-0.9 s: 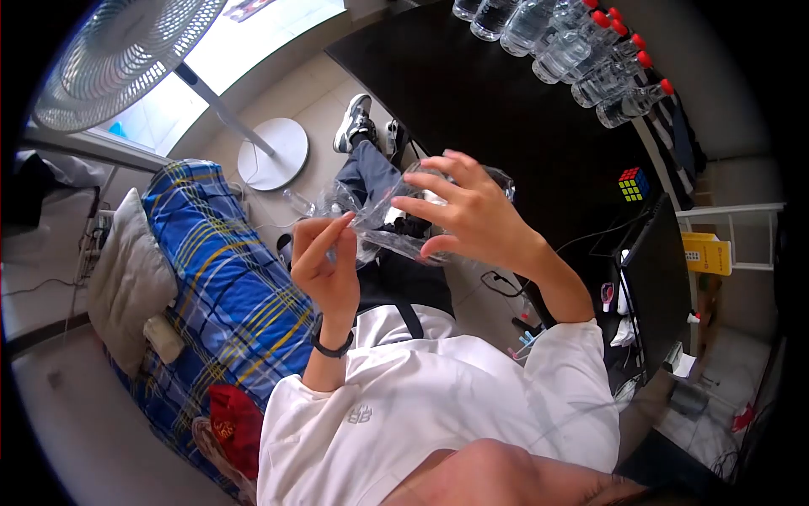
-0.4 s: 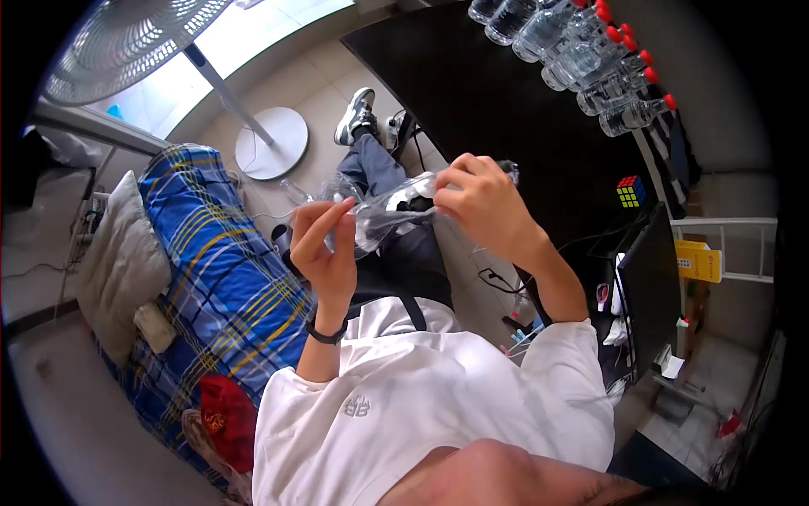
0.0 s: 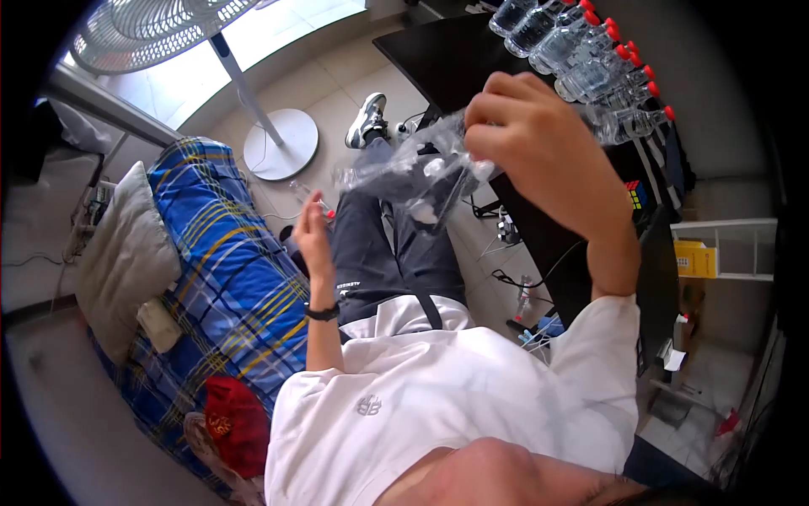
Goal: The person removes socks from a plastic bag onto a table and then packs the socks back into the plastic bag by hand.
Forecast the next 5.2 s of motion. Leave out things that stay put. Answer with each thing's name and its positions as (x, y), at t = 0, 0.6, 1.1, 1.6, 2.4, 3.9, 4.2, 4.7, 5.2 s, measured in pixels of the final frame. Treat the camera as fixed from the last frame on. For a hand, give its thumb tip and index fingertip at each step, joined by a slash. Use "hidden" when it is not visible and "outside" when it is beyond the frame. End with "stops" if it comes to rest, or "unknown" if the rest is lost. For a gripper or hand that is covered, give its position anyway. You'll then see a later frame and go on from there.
clear plastic bag: (417, 164) (442, 159) (443, 103) (540, 94) (583, 68) (411, 77) (431, 137) (540, 84) (587, 116)
bunch of black and white socks: (415, 183) (389, 223) (370, 166) (432, 56) (593, 120) (587, 131) stops
left hand: (316, 203)/(318, 191) (336, 224)/(368, 203) (337, 152)/(384, 147) (522, 12)/(486, 6) unknown
right hand: (494, 141)/(495, 136) (561, 71)/(545, 53) (590, 191)/(599, 177) (566, 224)/(572, 218) (570, 228)/(572, 227) (529, 135)/(544, 119) (535, 204)/(530, 178) (608, 141)/(611, 144) (631, 223)/(648, 215)

